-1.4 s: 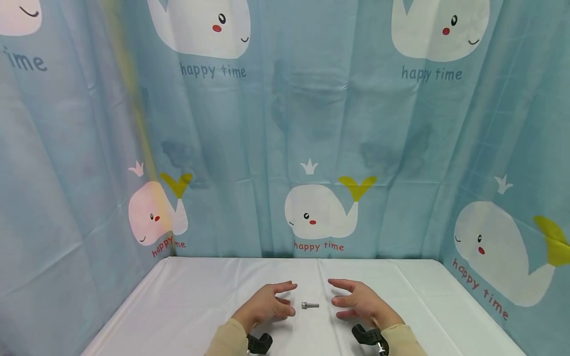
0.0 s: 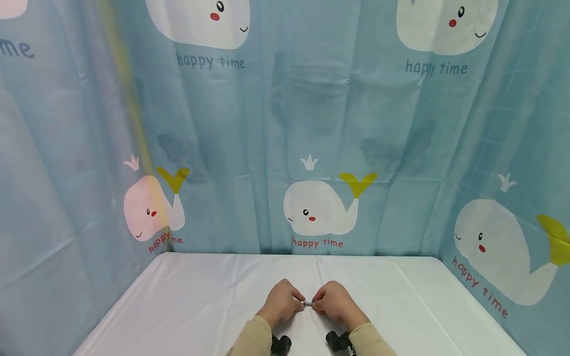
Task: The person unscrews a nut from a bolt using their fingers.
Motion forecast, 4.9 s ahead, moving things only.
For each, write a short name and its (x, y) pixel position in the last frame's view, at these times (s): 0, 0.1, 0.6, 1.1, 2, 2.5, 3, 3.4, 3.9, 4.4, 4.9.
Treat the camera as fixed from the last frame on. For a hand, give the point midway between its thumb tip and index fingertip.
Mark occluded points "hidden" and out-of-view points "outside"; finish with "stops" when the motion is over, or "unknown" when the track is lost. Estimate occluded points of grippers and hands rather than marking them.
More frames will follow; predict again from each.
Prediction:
silver metal bolt: (308, 305) (308, 305) (308, 299) (306, 282) (305, 287) (301, 284) stops
small silver nut: (305, 305) (305, 305) (304, 299) (301, 282) stops
left hand: (297, 309) (297, 310) (298, 303) (297, 286) (295, 291) (294, 288) stops
right hand: (308, 310) (308, 310) (308, 304) (306, 286) (305, 289) (301, 286) (295, 286) stops

